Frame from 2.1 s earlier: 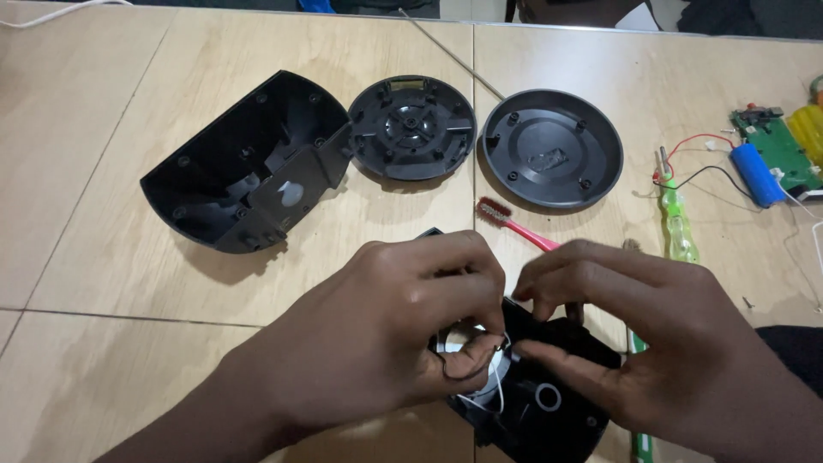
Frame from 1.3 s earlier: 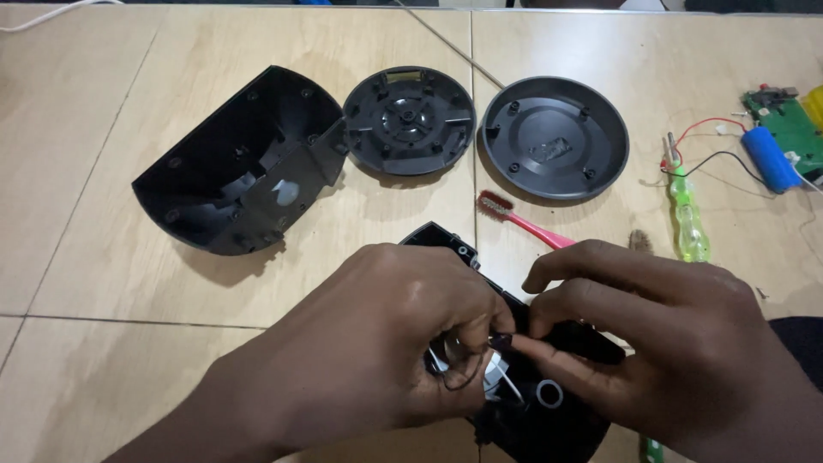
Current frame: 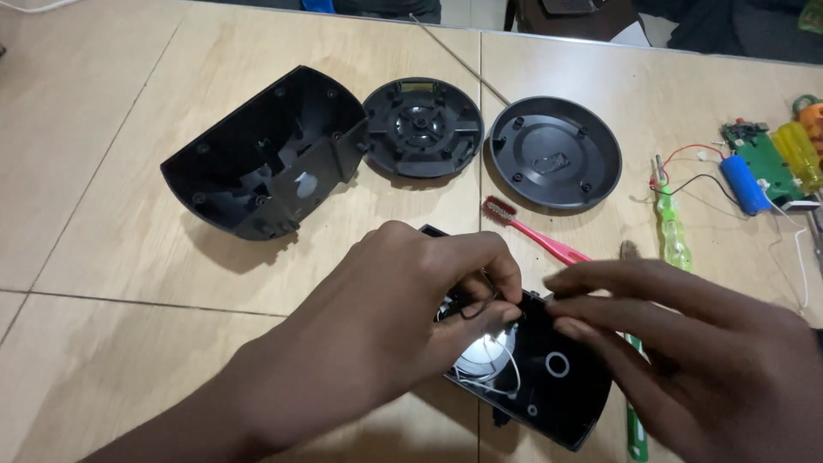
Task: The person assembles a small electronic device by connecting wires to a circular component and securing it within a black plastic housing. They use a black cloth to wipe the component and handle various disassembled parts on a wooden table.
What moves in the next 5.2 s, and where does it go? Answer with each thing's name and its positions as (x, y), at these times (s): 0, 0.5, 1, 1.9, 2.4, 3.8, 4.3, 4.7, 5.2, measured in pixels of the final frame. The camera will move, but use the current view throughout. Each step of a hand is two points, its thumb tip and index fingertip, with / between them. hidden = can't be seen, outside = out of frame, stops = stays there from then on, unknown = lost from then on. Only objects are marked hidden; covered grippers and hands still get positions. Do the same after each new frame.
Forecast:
left hand: (512, 317)/(514, 306) (513, 305)/(506, 288) (500, 309)/(503, 298) (473, 330)/(478, 346) (482, 316)/(454, 336) (481, 307)/(466, 321) (495, 329)/(491, 322) (480, 338)/(474, 337) (507, 332)/(487, 320)
right hand: (572, 335)/(558, 315) (523, 341)/(524, 329) (519, 304)/(512, 303) (506, 328)/(508, 341) (478, 356)/(513, 319) (523, 317)/(525, 315) (538, 328)/(528, 332) (536, 325)/(522, 321) (526, 312)/(513, 304)

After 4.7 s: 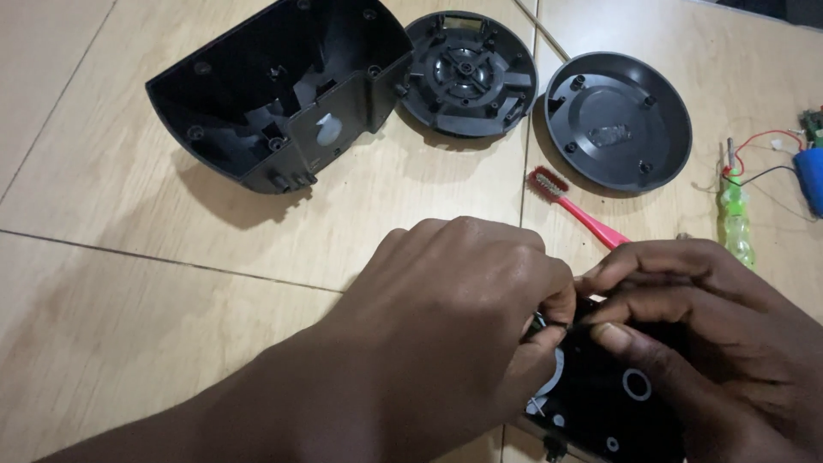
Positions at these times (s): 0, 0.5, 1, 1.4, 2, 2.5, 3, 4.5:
black plastic housing with speaker: (585, 360) (575, 357) (580, 356) (574, 355) (576, 357) (569, 364) (579, 370) (574, 379)
left hand: (546, 342)/(537, 341) (582, 339)/(553, 320) (552, 329)/(548, 329) (574, 335)/(560, 312) (557, 335)/(537, 333) (560, 335)/(547, 334) (549, 342)/(570, 328) (556, 353)/(553, 339)
right hand: (607, 331)/(585, 322) (605, 318)/(586, 305) (620, 322)/(599, 303) (610, 329)/(594, 305) (606, 333)/(584, 323) (609, 347)/(580, 303) (615, 306)/(595, 317) (608, 328)/(590, 343)

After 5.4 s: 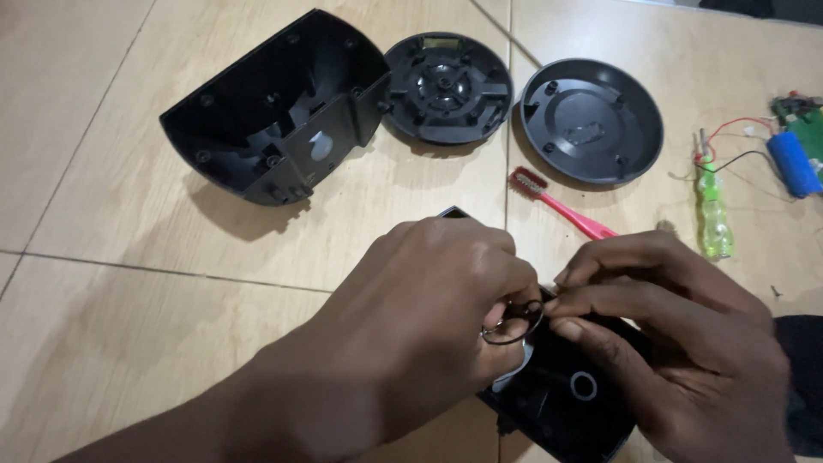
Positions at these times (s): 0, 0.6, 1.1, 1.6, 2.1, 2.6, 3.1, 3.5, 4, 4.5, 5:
black plastic housing with speaker: (538, 352) (537, 346) (537, 332) (537, 327) (535, 332) (536, 341) (530, 337) (533, 348) (536, 355) stops
thin black wire: (514, 328) (514, 314) (521, 286) (517, 277) (518, 292) (515, 306) (521, 321) (525, 346) (503, 334) (500, 333) hidden
left hand: (515, 343)/(487, 341) (511, 332)/(481, 340) (502, 303)/(454, 320) (509, 290)/(470, 314) (503, 309)/(491, 316) (527, 311)/(502, 322) (505, 317)/(470, 336) (526, 325)/(468, 347) (508, 320)/(517, 346) (507, 338)/(493, 359) (495, 326)/(498, 359)
right hand: (564, 306)/(552, 305) (565, 298)/(553, 291) (561, 271)/(552, 256) (552, 275)/(555, 261) (548, 293)/(547, 270) (546, 353)/(534, 287) (555, 296)/(540, 290) (551, 295)/(538, 290) (558, 311)/(546, 298) (555, 302)/(543, 298) (566, 287)/(547, 293)

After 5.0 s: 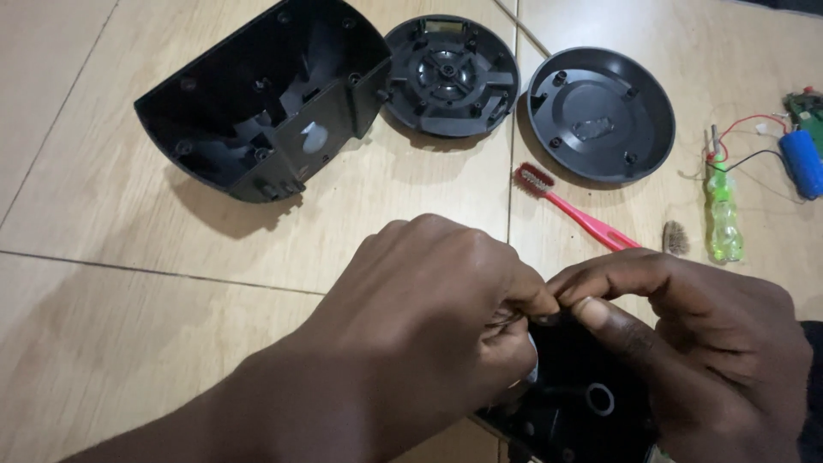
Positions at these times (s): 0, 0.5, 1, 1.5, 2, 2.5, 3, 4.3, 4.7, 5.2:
black plastic housing with speaker: (547, 373) (547, 360) (562, 357) (577, 352) (590, 337) (575, 302) (523, 315) (591, 313) (563, 315) (593, 317)
small piece of black cloth tape: hidden (558, 319) (571, 306) (571, 303) (597, 271) (570, 263) hidden (558, 260) (550, 273) (559, 295)
left hand: (507, 338)/(510, 374) (544, 339)/(524, 337) (543, 334)/(544, 319) (550, 323)/(541, 312) (590, 291)/(564, 296) (570, 275)/(576, 267) (555, 268)/(564, 261) (563, 275)/(578, 270) (547, 301)/(559, 281) (566, 323)/(566, 323)
right hand: (582, 296)/(560, 301) (601, 315)/(578, 308) (579, 330)/(550, 279) (616, 293)/(593, 306) (632, 279)/(669, 271) (582, 302)/(578, 281) (586, 307)/(559, 265) (593, 282)/(557, 270) (592, 314)/(546, 270) (592, 270)/(578, 275)

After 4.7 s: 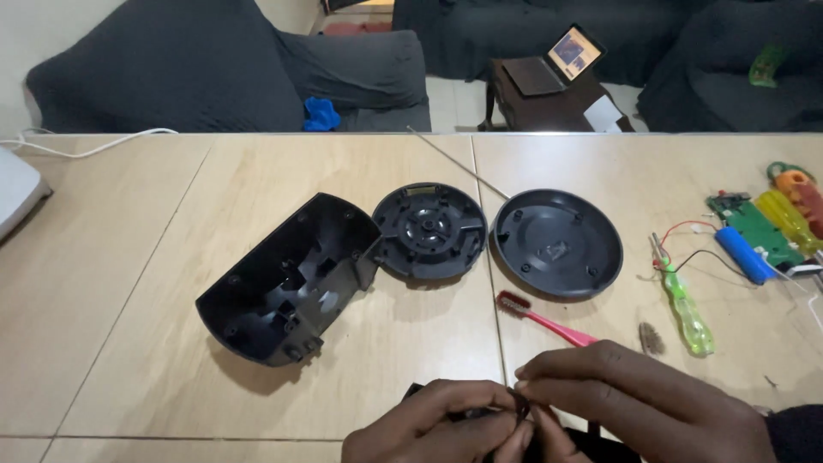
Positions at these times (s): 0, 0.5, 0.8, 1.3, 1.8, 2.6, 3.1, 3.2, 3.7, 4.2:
black plastic housing with speaker: (540, 448) (556, 452) (560, 452) (559, 459) outside outside outside (552, 462) (574, 454) (585, 439)
small piece of black cloth tape: (523, 409) (538, 425) (531, 416) (550, 433) (563, 447) (557, 451) (554, 424) (580, 398) (613, 304) (599, 214)
left hand: (523, 437)/(530, 418) (536, 459)/(536, 459) (543, 432)/(527, 461) outside (557, 454)/outside (555, 453)/outside (510, 440)/(543, 429) outside/(544, 415) (548, 459)/(541, 411) (527, 460)/(539, 416)
right hand: (563, 445)/(523, 403) (570, 393)/(560, 397) (614, 419)/(583, 385) (581, 444)/(547, 408) (572, 413)/(561, 423) (570, 453)/(540, 429) (574, 399)/(555, 402) (588, 385)/(566, 392) (642, 301)/(621, 305) (599, 232)/(601, 221)

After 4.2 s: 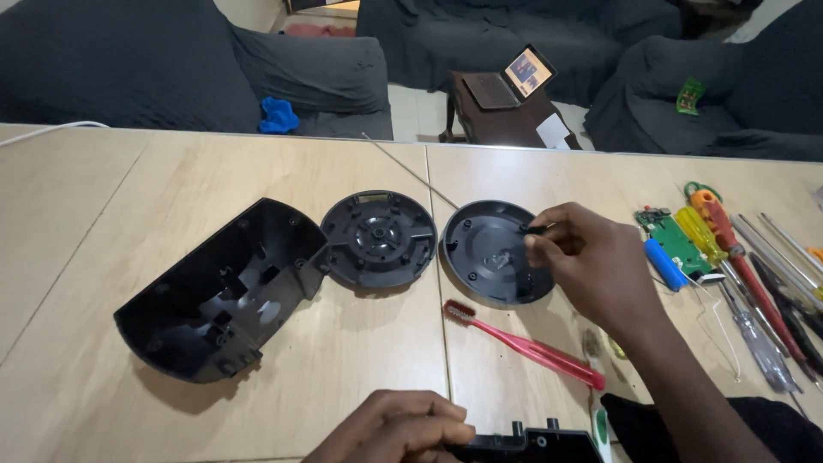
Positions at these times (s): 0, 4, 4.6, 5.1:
black plastic housing with speaker: (514, 450) (513, 452) (474, 442) (474, 442)
small piece of black cloth tape: (534, 230) (532, 244) (499, 292) (496, 300)
left hand: outside/(472, 429) outside/(454, 433) (459, 302)/(455, 299) (514, 308)/(496, 301)
right hand: (534, 247)/(536, 237) (546, 256)/(528, 232) (514, 296)/(493, 272) (509, 317)/(492, 301)

